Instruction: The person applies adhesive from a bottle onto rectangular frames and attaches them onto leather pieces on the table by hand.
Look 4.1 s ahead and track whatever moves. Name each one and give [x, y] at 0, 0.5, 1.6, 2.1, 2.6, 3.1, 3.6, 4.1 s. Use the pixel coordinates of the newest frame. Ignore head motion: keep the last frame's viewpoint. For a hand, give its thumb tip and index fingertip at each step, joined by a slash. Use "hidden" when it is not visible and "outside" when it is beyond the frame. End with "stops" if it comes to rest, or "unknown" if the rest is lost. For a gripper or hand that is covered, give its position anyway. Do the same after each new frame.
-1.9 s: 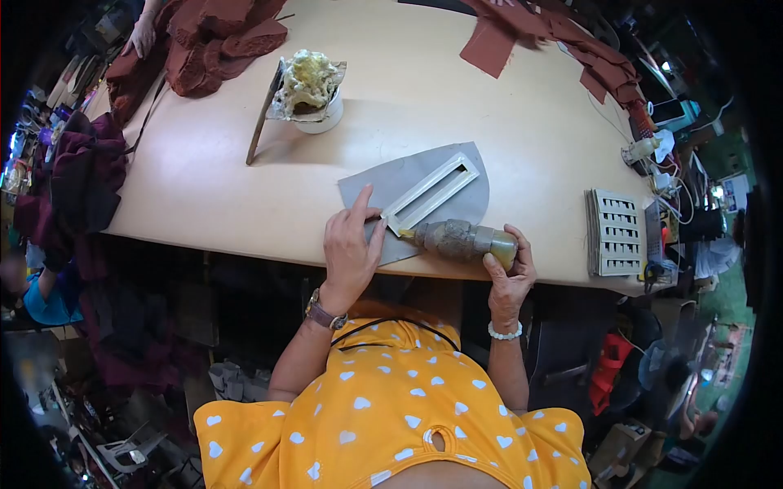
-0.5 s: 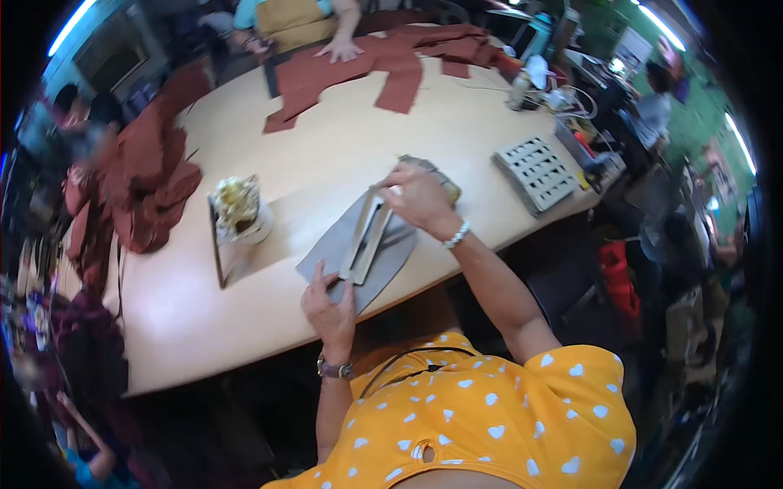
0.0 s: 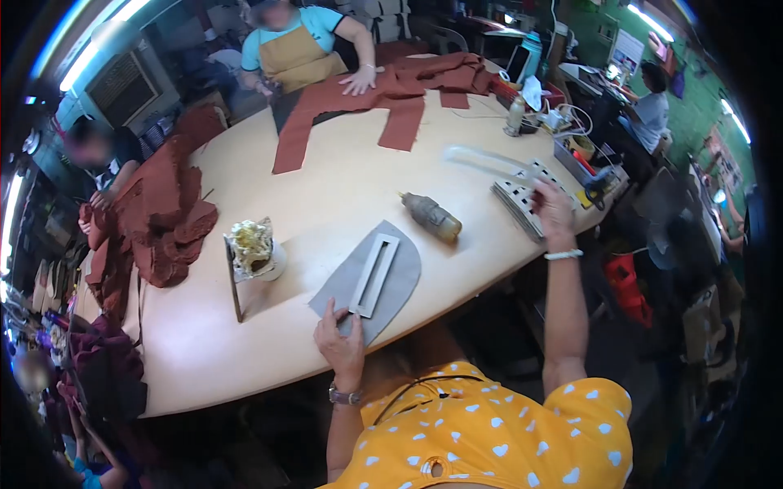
glue bottle with yellow nozzle: [431, 216] [431, 216] [425, 218] [413, 225] [403, 225] [389, 243] [373, 289] [422, 232]
slotted rectangular frame: [492, 165] [557, 176] hidden hidden hidden hidden hidden hidden
right hand: [535, 181]/[532, 175] [583, 196]/[587, 188] [435, 223]/[451, 203] [443, 218]/[451, 204] [433, 218]/[443, 203] [425, 233]/[431, 215] [413, 278]/[414, 255] [457, 222]/[463, 214]

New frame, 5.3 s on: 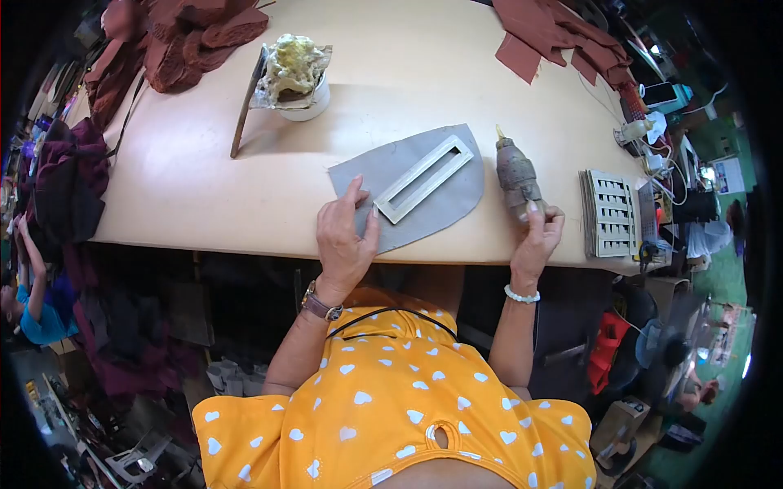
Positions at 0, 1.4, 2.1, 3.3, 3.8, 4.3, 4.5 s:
slotted rectangular frame: [423, 178] [423, 178] [423, 178] [421, 179] [423, 177] [635, 196] [633, 222]
left hand: [370, 214]/[360, 177] outside outside [395, 224]/[368, 173] stops

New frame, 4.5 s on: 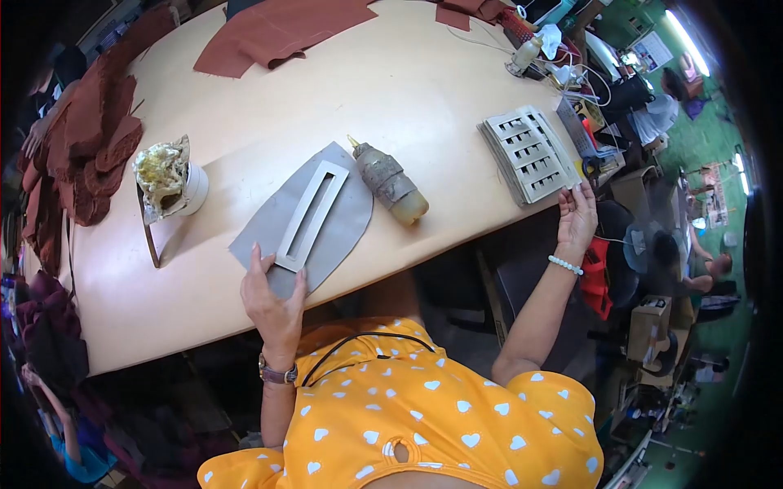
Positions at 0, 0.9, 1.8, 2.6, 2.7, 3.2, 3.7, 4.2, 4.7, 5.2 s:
glue bottle with yellow nozzle: [389, 183] [389, 183] [392, 171] [382, 157] [380, 158] [349, 215] [366, 222] [403, 170] [374, 218] [407, 172]
left hand: [297, 275]/[254, 244] [298, 276]/[258, 245] [297, 275]/[246, 249] [295, 276]/[246, 250] [295, 276]/[245, 250] [295, 276]/[245, 249] [294, 276]/[242, 250] [294, 276]/[243, 250] [289, 275]/[243, 250] [277, 273]/[244, 249]
right hand: [577, 185]/[581, 178] [568, 191]/[573, 186] [419, 178]/[436, 148] [399, 156]/[415, 138] [397, 156]/[412, 139] [367, 211]/[383, 185] [395, 210]/[395, 192] [427, 167]/[433, 158] [397, 219]/[407, 193] [438, 179]/[419, 169]

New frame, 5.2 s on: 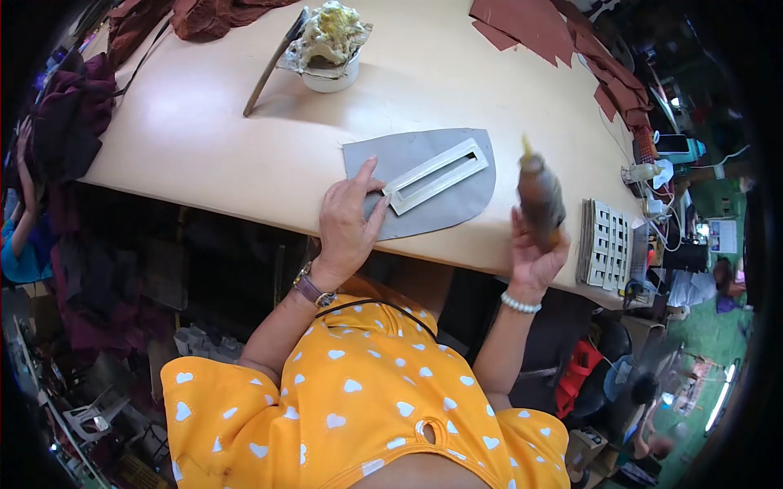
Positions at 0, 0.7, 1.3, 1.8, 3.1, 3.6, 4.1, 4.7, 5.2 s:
glue bottle with yellow nozzle: [540, 198] [536, 172] [536, 172] [536, 172] [510, 136] [486, 126] [519, 145] [528, 173] [529, 172]
slotted rectangular frame: [436, 176] [433, 173] [501, 181] [603, 246] hidden hidden hidden hidden hidden
left hand: [383, 201]/[374, 158] [386, 202]/[378, 160] [384, 201]/[380, 161] [385, 200]/[383, 162] [396, 217]/[381, 161] stops
right hand: [559, 221]/[547, 202] [486, 158]/[482, 147] [561, 195]/[572, 177] [601, 288]/[609, 284] [530, 151]/[530, 143] [501, 135]/[506, 134] [537, 160]/[546, 153] [545, 186]/[559, 178] [540, 186]/[566, 171]

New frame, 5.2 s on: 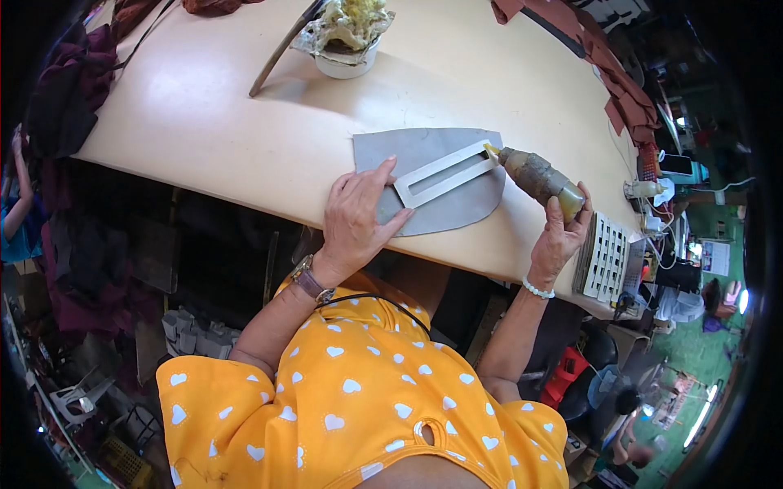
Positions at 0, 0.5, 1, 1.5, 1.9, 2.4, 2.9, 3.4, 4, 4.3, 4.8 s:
glue bottle with yellow nozzle: [541, 181] [540, 176] [541, 176] [532, 180] [494, 200] [490, 215] [535, 207] [545, 195] [546, 200] stops
right hand: [551, 197]/[577, 184] [564, 184]/[568, 183] [562, 183]/[568, 180] [550, 191]/[562, 180] [513, 211]/[534, 195] [524, 225]/[525, 209] [552, 226]/[569, 217] [574, 204]/[573, 201] [559, 217]/[578, 209] [557, 219]/[574, 209] [555, 217]/[571, 206]

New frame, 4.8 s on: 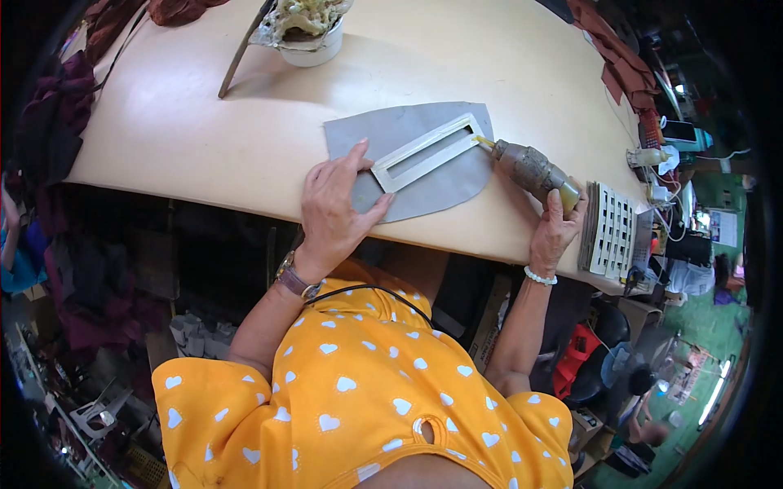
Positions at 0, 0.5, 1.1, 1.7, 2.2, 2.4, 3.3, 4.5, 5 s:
glue bottle with yellow nozzle: [536, 172] [497, 191] [562, 174] [534, 140] [534, 140] [534, 140] [534, 140] [532, 156] [531, 153]
slotted rectangular frame: [427, 153] [427, 153] [427, 153] [428, 154] [436, 148] [474, 147] [622, 242] hidden hidden
left hand: [382, 195]/[367, 141] [374, 186]/[362, 140] [364, 180]/[358, 139] [374, 185]/[363, 137] [375, 183]/[366, 138] [374, 187]/[368, 142] [372, 180]/[368, 141] [383, 196]/[364, 138] [382, 197]/[366, 141]
right hand: [553, 190]/[570, 178] [516, 209]/[538, 189] [571, 212]/[563, 190] [486, 131]/[484, 121] [497, 122]/[492, 117] [539, 124]/[532, 120] [638, 207]/[635, 210] [548, 173]/[569, 163] [544, 166]/[565, 158]

